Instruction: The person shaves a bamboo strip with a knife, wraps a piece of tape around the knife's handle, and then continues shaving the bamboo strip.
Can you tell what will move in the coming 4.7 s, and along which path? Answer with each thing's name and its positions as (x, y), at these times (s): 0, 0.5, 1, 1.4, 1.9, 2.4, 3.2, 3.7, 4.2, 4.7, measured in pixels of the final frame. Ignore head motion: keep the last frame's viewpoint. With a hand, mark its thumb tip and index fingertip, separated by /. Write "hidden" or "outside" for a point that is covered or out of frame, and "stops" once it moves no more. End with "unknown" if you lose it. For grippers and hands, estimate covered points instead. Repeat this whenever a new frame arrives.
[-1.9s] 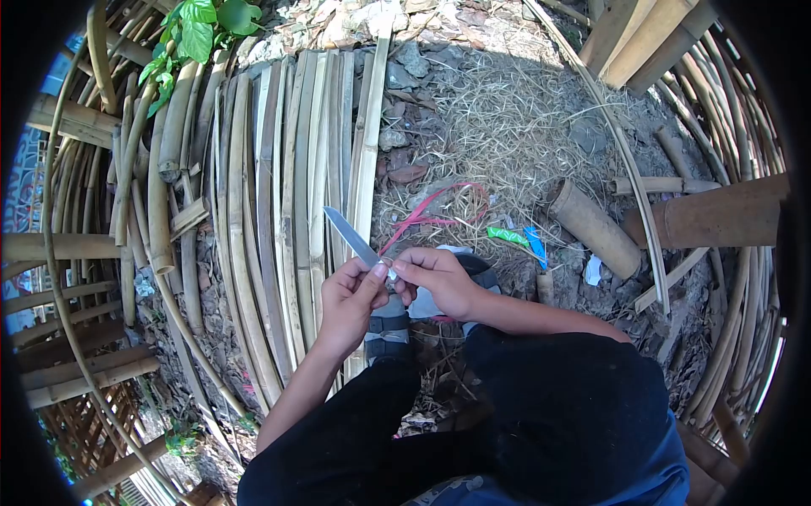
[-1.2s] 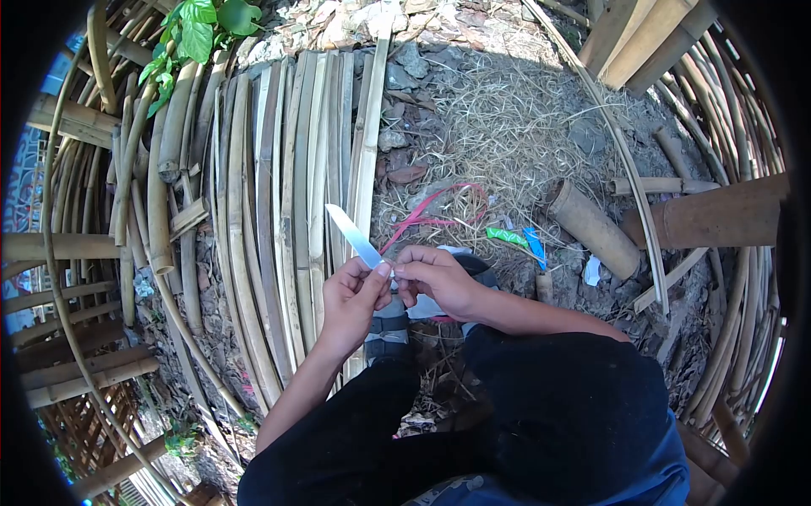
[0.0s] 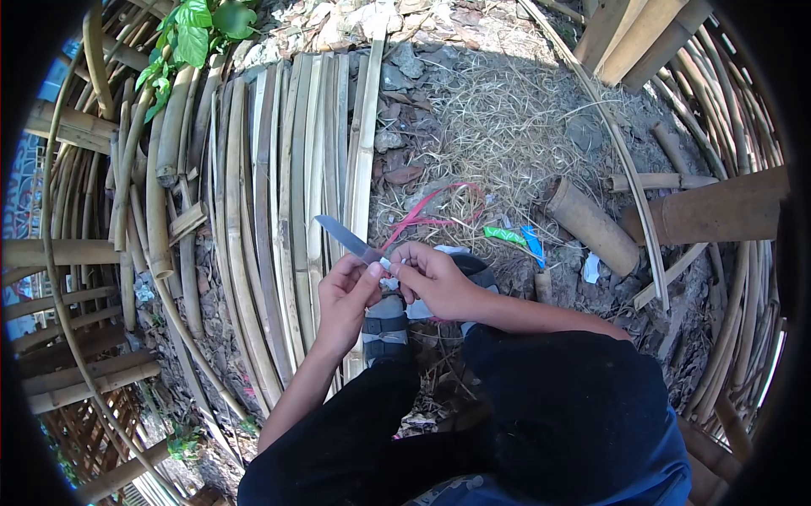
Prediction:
steel knife blade: (350, 240) (330, 255) (321, 253) (335, 250) (344, 251) (353, 255) (375, 356) (376, 351) (372, 269) (353, 261)
green plastic knife handle wrap: (506, 235) (506, 235) (479, 236) (372, 287) (352, 300) (344, 291) (346, 297) (355, 303) (359, 293) (369, 310)
left hand: (373, 263)/(378, 256) (364, 269)/(364, 272) (354, 263)/(353, 266) (372, 262)/(374, 262) (381, 269)/(386, 268) (389, 276)/(394, 276) (411, 317)/(408, 302) (413, 314)/(409, 303) (382, 289)/(378, 267) (371, 276)/(372, 281)
right hand: (391, 269)/(391, 270) (501, 226)/(503, 220) (497, 237)/(500, 226) (435, 269)/(434, 259) (416, 289)/(411, 276) (416, 291)/(415, 277) (433, 284)/(424, 274) (438, 288)/(423, 283) (414, 299)/(417, 281) (414, 310)/(415, 293)

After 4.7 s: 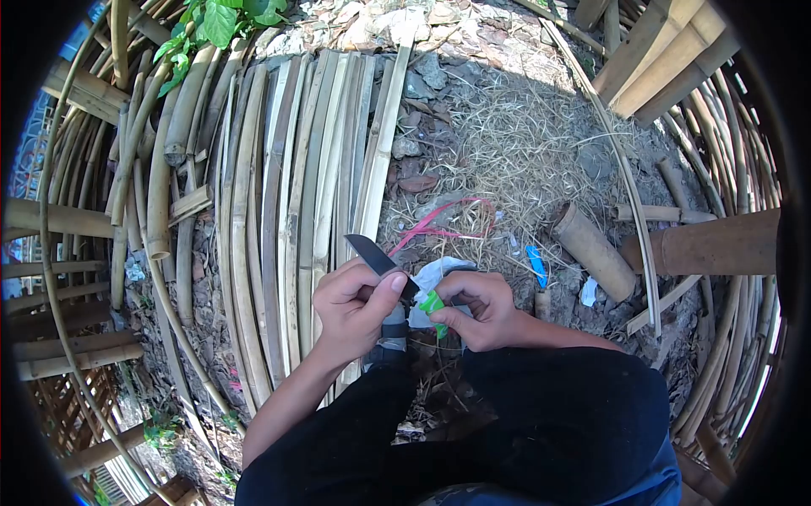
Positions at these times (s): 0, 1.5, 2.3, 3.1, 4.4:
steel knife blade: (381, 263) (400, 279) (457, 212) hidden hidden
green plastic knife handle wrap: (435, 311) (430, 327) (452, 273) hidden (629, 241)
left hand: (399, 280)/(398, 284) (415, 301)/(412, 303) (447, 290)/(445, 276) (631, 267)/(649, 231) (631, 225)/(634, 223)
right hand: (432, 317)/(435, 300) (432, 330)/(432, 318) (458, 272)/(456, 263) (619, 266)/(625, 261) (608, 268)/(617, 264)

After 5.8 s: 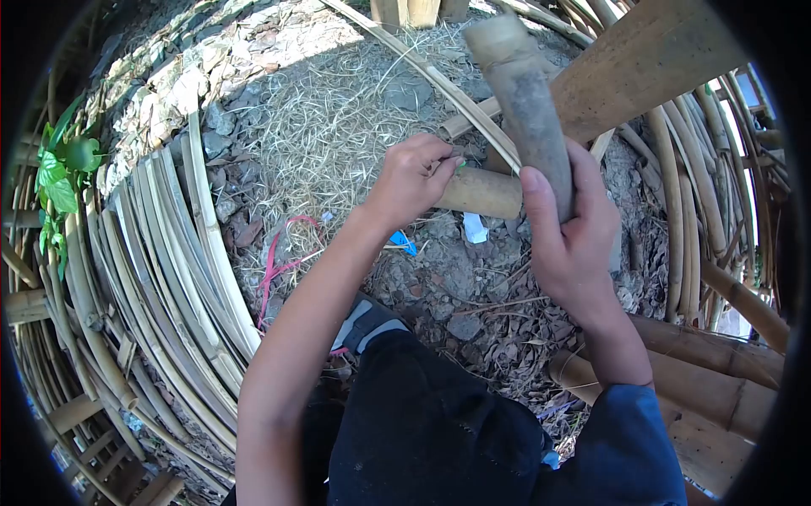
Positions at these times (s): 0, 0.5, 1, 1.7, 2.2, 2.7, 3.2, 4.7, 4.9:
steel knife blade: (454, 154) (391, 148) (366, 170) (389, 178) (416, 149) (403, 167) (432, 201) (462, 231) (457, 236)
green plastic knife handle wrap: (460, 163) (429, 199) (414, 226) (418, 247) (426, 223) (386, 224) (391, 246) (402, 267) (399, 270)
short grey bamboo stick: (526, 116) (497, 169) (499, 205) (506, 228) (502, 202) (505, 158) (402, 295) stops
left hand: (459, 159)/(449, 158) (396, 151)/(398, 150) (359, 155)/(371, 173) (377, 162)/(393, 184) (419, 224)/(419, 203) (384, 231)/(388, 225) (390, 247)/(382, 247) (401, 269)/(393, 270) (395, 276)/(387, 269)
right hand: (550, 171)/(565, 141) (433, 187)/(440, 186) (417, 214)/(439, 212) (422, 225)/(447, 221) (435, 207)/(448, 212) (456, 186)/(468, 185) (449, 203)/(446, 210) (462, 227)/(438, 234) (459, 235)/(427, 240)

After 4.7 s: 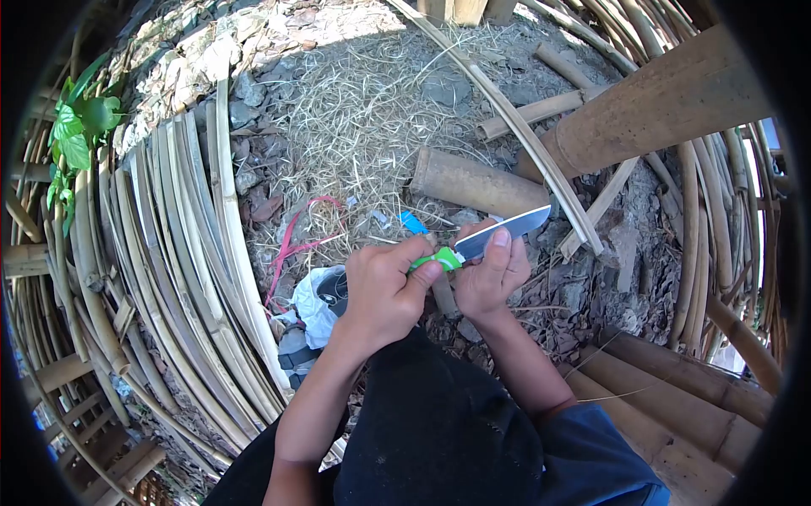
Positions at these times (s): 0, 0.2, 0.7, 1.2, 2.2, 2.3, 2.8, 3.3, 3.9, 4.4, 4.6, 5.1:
steel knife blade: (502, 233) (497, 237) (500, 238) (453, 154) (496, 134) (496, 134) (489, 129) (479, 132) (399, 159) (385, 182) (374, 187) (331, 199)
green plastic knife handle wrap: (437, 261) (435, 263) (438, 260) (421, 192) (474, 151) (474, 151) (471, 151) (467, 153) (453, 183) (441, 214) (429, 225) (430, 236)
short grey bamboo stick: (444, 291) (444, 291) (444, 291) (451, 254) (523, 109) (479, 130) (572, 87) (463, 146) (492, 172) (481, 199) (467, 206) (457, 211)
left hand: (437, 263)/(427, 263) (430, 270)/(422, 261) (436, 259)/(425, 262) (427, 198)/(430, 186) (459, 160)/(466, 147) (459, 160)/(465, 146) (455, 161)/(462, 149) (451, 161)/(457, 148) (457, 189)/(452, 183) (363, 176)/(372, 175) (355, 179)/(365, 183) (320, 185)/(326, 188)
right hand: (503, 228)/(477, 232) (498, 236)/(465, 237) (492, 241)/(469, 256) (444, 277)/(463, 272) (536, 155)/(554, 133) (529, 155)/(542, 135) (603, 130)/(594, 137) (508, 168)/(523, 165) (457, 194)/(477, 189) (437, 226)/(446, 219) (426, 237)/(438, 232) (428, 249)/(439, 248)

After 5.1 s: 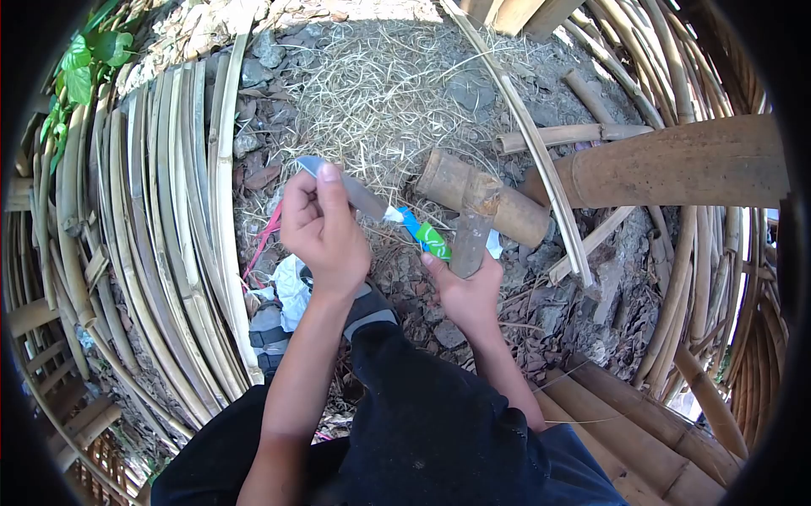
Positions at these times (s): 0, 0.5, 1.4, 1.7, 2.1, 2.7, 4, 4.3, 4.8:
steel knife blade: (347, 188) (317, 185) (322, 197) (335, 204) (331, 211) (336, 215) (310, 212) (317, 213) (326, 219)
green plastic knife handle wrap: (433, 242) (426, 269) (421, 268) hidden hidden hidden hidden hidden hidden
short grey bamboo stick: (474, 226) (466, 255) (459, 255) (465, 244) (486, 212) (447, 283) (433, 334) (465, 226) (477, 256)
left hand: (338, 171)/(343, 175) (284, 162)/(303, 165) (288, 173)/(307, 172) (312, 178)/(320, 184) (317, 187)/(319, 189) (325, 196)/(324, 193) (287, 189)/(293, 198) (290, 194)/(295, 200) (293, 191)/(306, 201)
right hand: (429, 255)/(440, 255) (418, 283)/(429, 276) (409, 293)/(422, 272) (406, 270)/(421, 267) (403, 252)/(420, 250) (374, 276)/(401, 243) (369, 260)/(396, 265) (367, 244)/(395, 240) (377, 247)/(407, 244)

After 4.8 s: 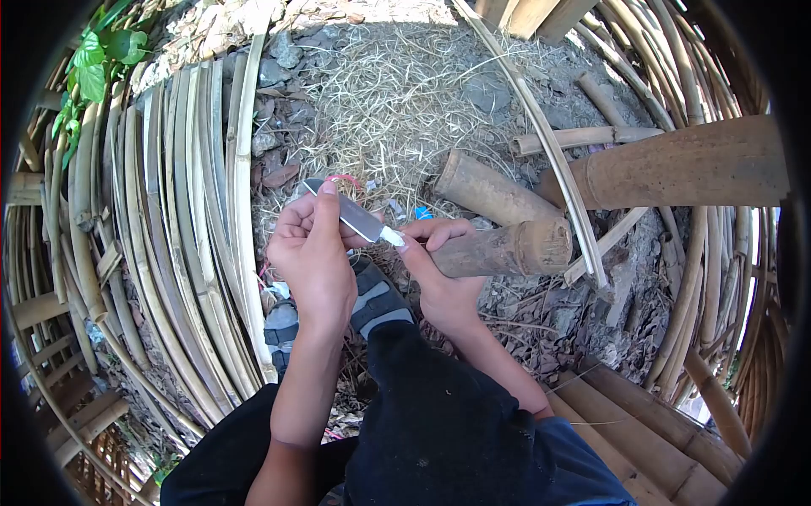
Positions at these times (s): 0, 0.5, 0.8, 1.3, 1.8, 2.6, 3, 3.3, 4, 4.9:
steel knife blade: (352, 214) (355, 211) (357, 212) (351, 209) (379, 192) (362, 180) (372, 183) (366, 182) (363, 170) (458, 140)
green plastic knife handle wrap: hidden hidden hidden hidden hidden hidden hidden (450, 277) (450, 277) (509, 228)
short grey bamboo stick: (499, 252) (490, 214) (505, 254) (499, 237) (501, 253) (499, 205) (505, 212) (505, 207) (496, 231) (523, 303)
left hand: (321, 185)/(332, 196) (335, 182)/(338, 194) (343, 184)/(342, 194) (332, 181)/(335, 190) (388, 215)/(376, 204) (391, 212)/(378, 202) (397, 216)/(381, 208) (394, 211)/(379, 205) (401, 204)/(377, 184) (478, 171)/(458, 156)
right hand: (402, 242)/(432, 240) (403, 248)/(434, 243) (406, 251)/(434, 259) (403, 253)/(434, 248) (406, 246)/(430, 243) (415, 239)/(436, 233) (419, 233)/(438, 234) (431, 232)/(448, 235) (471, 247)/(482, 248) (482, 232)/(491, 230)

